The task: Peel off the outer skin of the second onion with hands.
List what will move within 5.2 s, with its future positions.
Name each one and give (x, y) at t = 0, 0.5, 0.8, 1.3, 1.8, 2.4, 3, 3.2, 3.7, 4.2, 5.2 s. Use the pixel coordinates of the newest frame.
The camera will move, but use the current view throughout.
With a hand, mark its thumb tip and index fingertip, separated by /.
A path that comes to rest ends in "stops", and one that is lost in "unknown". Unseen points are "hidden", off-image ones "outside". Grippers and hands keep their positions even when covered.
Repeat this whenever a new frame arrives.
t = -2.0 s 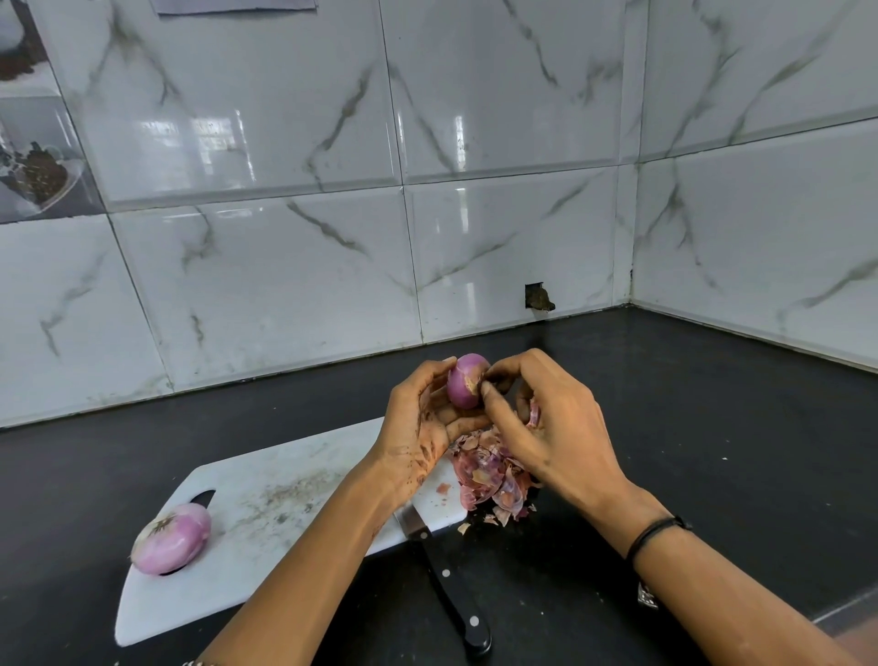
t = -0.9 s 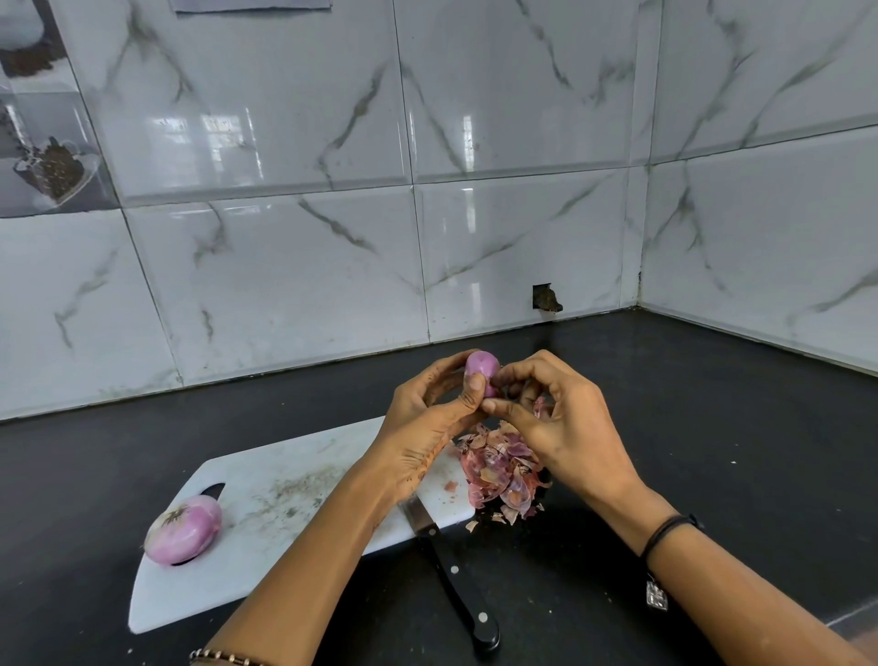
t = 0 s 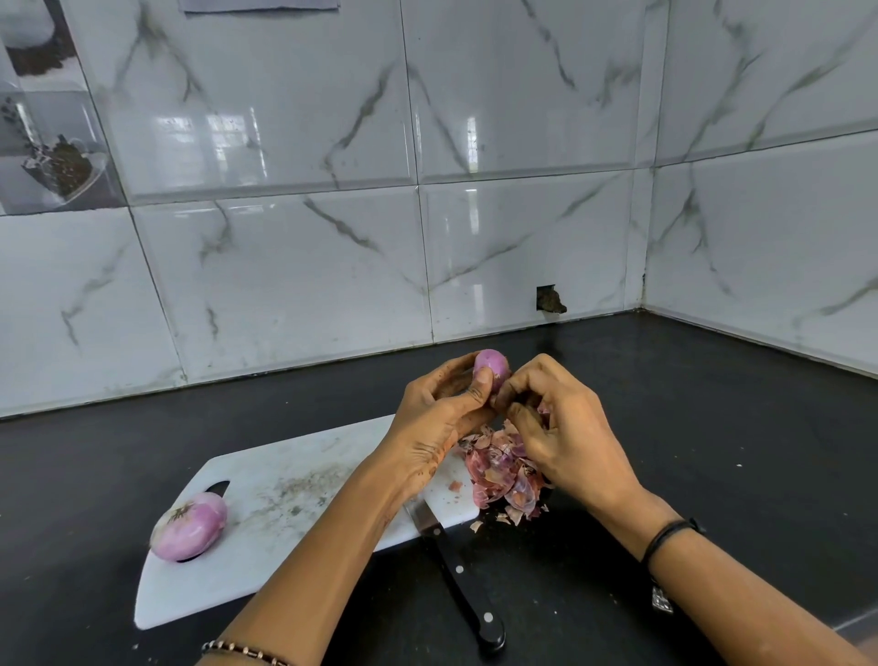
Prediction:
small purple onion: (490, 372) (485, 368) (485, 371) (491, 384) (465, 369) (484, 379) (491, 385) (489, 388) (471, 374) (465, 384) (478, 404)
left hand: (492, 378)/(493, 363) (482, 368)/(492, 358) (492, 382)/(486, 358) (494, 389)/(496, 370) (457, 344)/(474, 366) (484, 356)/(504, 371) (495, 354)/(514, 373) (492, 357)/(512, 384) (463, 344)/(484, 376) (467, 353)/(485, 383) (475, 356)/(468, 418)
right hand: (510, 409)/(498, 406) (494, 390)/(495, 352) (500, 390)/(498, 372) (497, 395)/(495, 388) (492, 396)/(494, 390) (496, 390)/(498, 362) (500, 387)/(499, 379) (498, 389)/(497, 383) (498, 387)/(499, 399) (488, 394)/(494, 372) (497, 388)/(499, 387)

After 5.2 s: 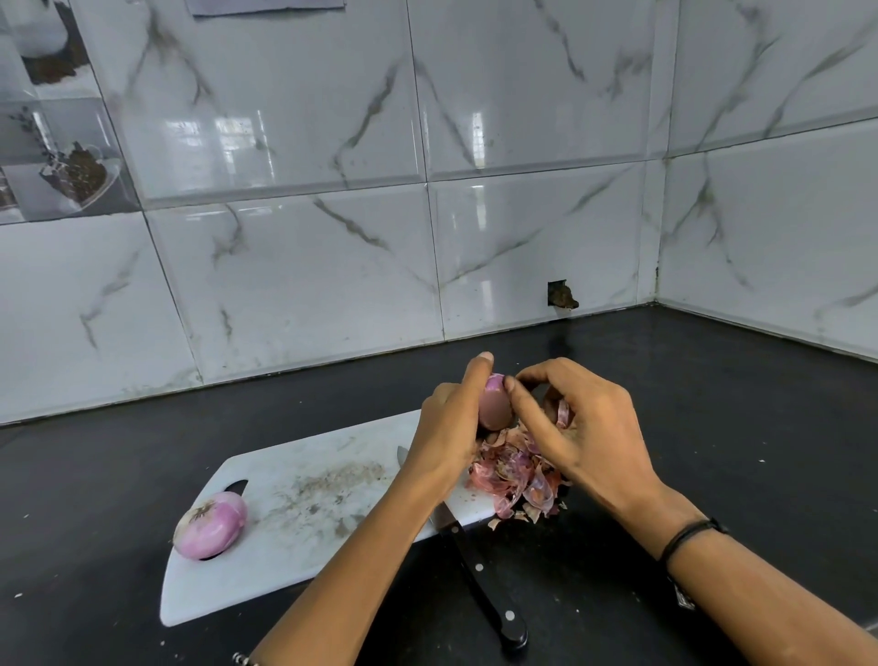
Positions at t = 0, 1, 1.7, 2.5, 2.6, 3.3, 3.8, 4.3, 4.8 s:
small purple onion: (494, 401) (493, 407) (496, 406) (485, 397) (475, 396) (482, 410) (480, 406) (476, 391) (478, 392)
left hand: (489, 353)/(484, 416) (485, 360)/(467, 424) (488, 361)/(472, 423) (473, 360)/(495, 408) (468, 356)/(499, 411) (476, 375)/(484, 419) (474, 371)/(484, 411) (473, 355)/(484, 419) (477, 355)/(499, 392)
right hand: (513, 385)/(514, 384) (505, 403)/(508, 401) (510, 397)/(514, 399) (513, 399)/(498, 375) (501, 407)/(484, 377) (473, 447)/(489, 402) (476, 440)/(486, 391) (480, 421)/(500, 408) (480, 424)/(489, 378)

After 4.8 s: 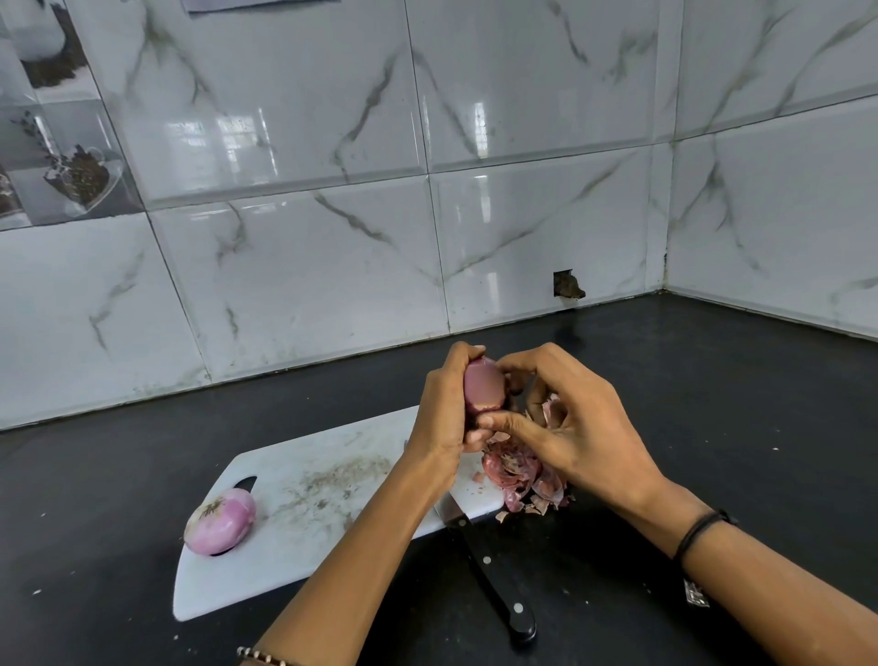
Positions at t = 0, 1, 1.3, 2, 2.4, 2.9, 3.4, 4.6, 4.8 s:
small purple onion: (483, 384) (488, 393) (478, 395) (475, 399) (468, 395) (479, 402) (467, 390) (473, 405) (484, 413)
left hand: (481, 347)/(504, 384) (486, 352)/(479, 406) (470, 353)/(484, 396) (472, 359)/(481, 397) (459, 362)/(487, 409) (478, 362)/(492, 408) (465, 361)/(485, 412) (466, 358)/(482, 401) (477, 357)/(502, 404)
right hand: (485, 418)/(494, 371) (499, 423)/(503, 407) (497, 428)/(505, 413) (500, 405)/(491, 396) (512, 380)/(500, 379) (497, 409)/(487, 393) (513, 404)/(509, 403) (492, 418)/(488, 405) (494, 428)/(496, 421)

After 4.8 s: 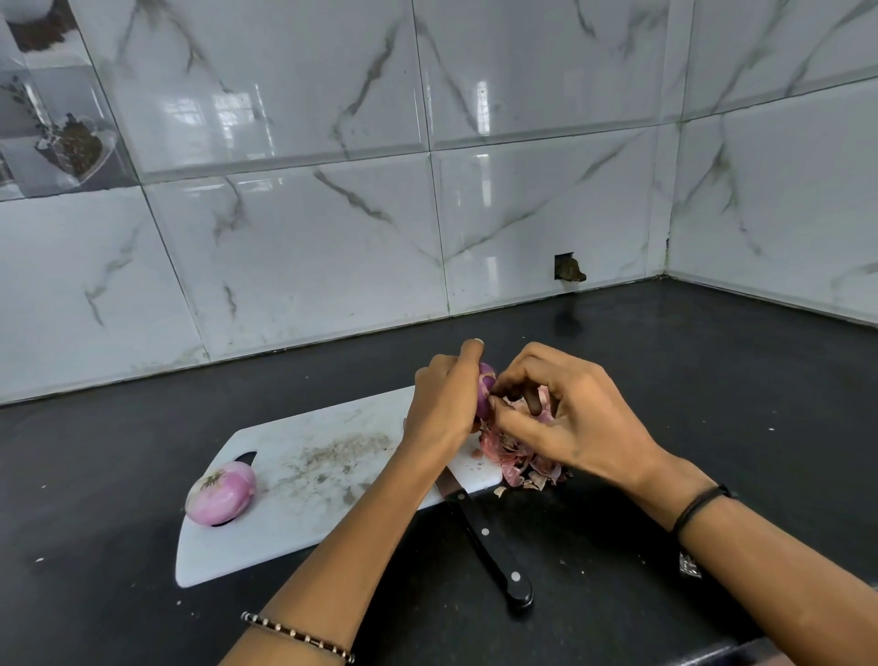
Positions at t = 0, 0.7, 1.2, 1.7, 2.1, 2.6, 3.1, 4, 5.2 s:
small purple onion: (484, 390) (479, 375) (471, 385) (475, 381) (467, 367) (469, 372) (480, 398) stops
left hand: (478, 335)/(502, 382) (462, 330)/(493, 378) (459, 334)/(471, 379) (461, 349)/(478, 382) (458, 328)/(497, 361) (464, 327)/(490, 359) (498, 349)/(500, 390) (469, 333)/(485, 352) (485, 336)/(475, 402)
right hand: (494, 405)/(496, 398) (508, 371)/(506, 350) (489, 399)/(484, 389) (484, 429)/(503, 409) (510, 368)/(517, 379) (511, 368)/(503, 352) (507, 373)/(509, 372) (499, 394)/(496, 375) (493, 407)/(504, 402)

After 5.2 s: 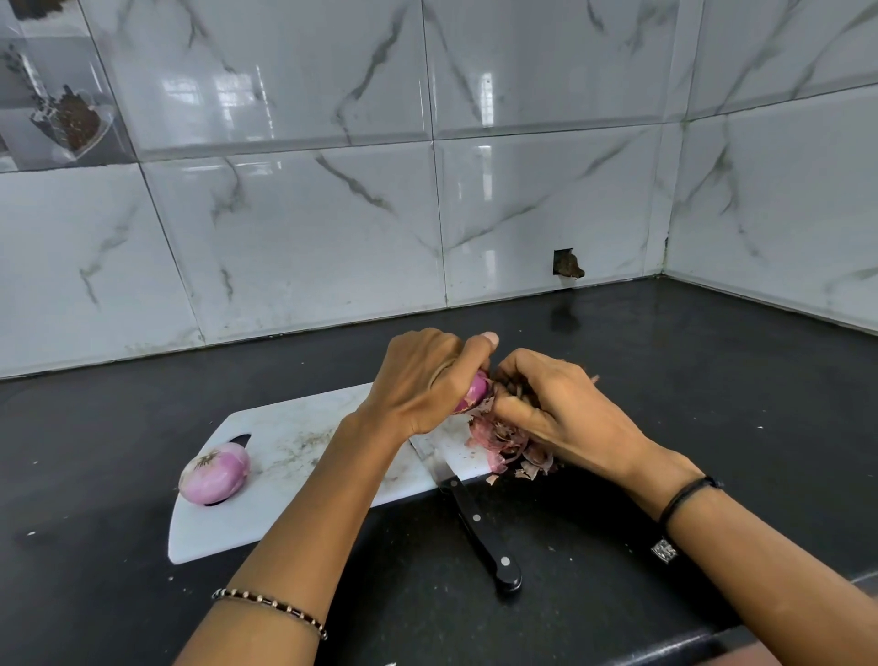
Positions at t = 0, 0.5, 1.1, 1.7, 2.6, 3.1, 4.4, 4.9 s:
small purple onion: (471, 390) (464, 379) (472, 377) (455, 372) (461, 368) (457, 366) (472, 373) (472, 373)
left hand: (483, 325)/(471, 391) (466, 312)/(486, 374) (478, 318)/(467, 374) (440, 304)/(488, 366) (438, 301)/(486, 356) (436, 299)/(486, 358) (456, 305)/(501, 364) (456, 303)/(502, 358)
right hand: (489, 397)/(499, 392) (489, 383)/(489, 369) (493, 383)/(496, 381) (512, 362)/(507, 368) (490, 376)/(489, 354) (496, 368)/(497, 358) (506, 360)/(508, 348) (502, 360)/(501, 357)

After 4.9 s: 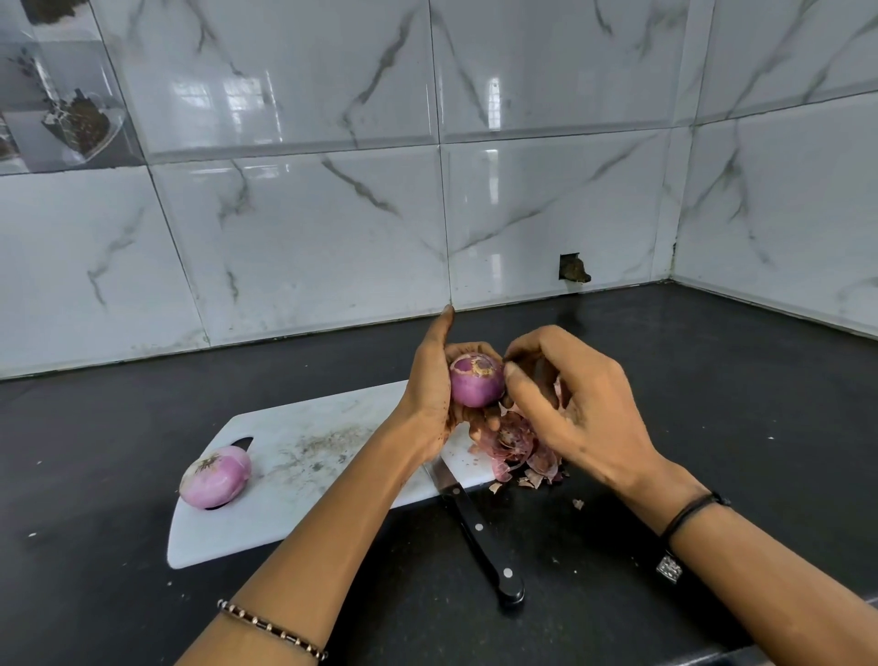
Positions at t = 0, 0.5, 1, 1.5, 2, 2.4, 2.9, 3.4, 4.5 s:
small purple onion: (476, 379) (472, 374) (470, 378) (471, 379) (472, 379) (488, 394) (472, 377) (466, 376) (520, 349)
left hand: (460, 308)/(507, 364) (450, 293)/(494, 363) (459, 297)/(489, 370) (491, 311)/(474, 384) (454, 296)/(488, 371) (491, 305)/(468, 394) (462, 301)/(497, 370) (447, 311)/(494, 374) (530, 383)/(516, 349)
right hand: (506, 366)/(505, 363) (479, 397)/(489, 378) (490, 385)/(485, 373) (491, 406)/(505, 393) (491, 389)/(488, 373) (492, 413)/(502, 399) (498, 403)/(510, 392) (498, 370)/(504, 359) (545, 328)/(516, 339)

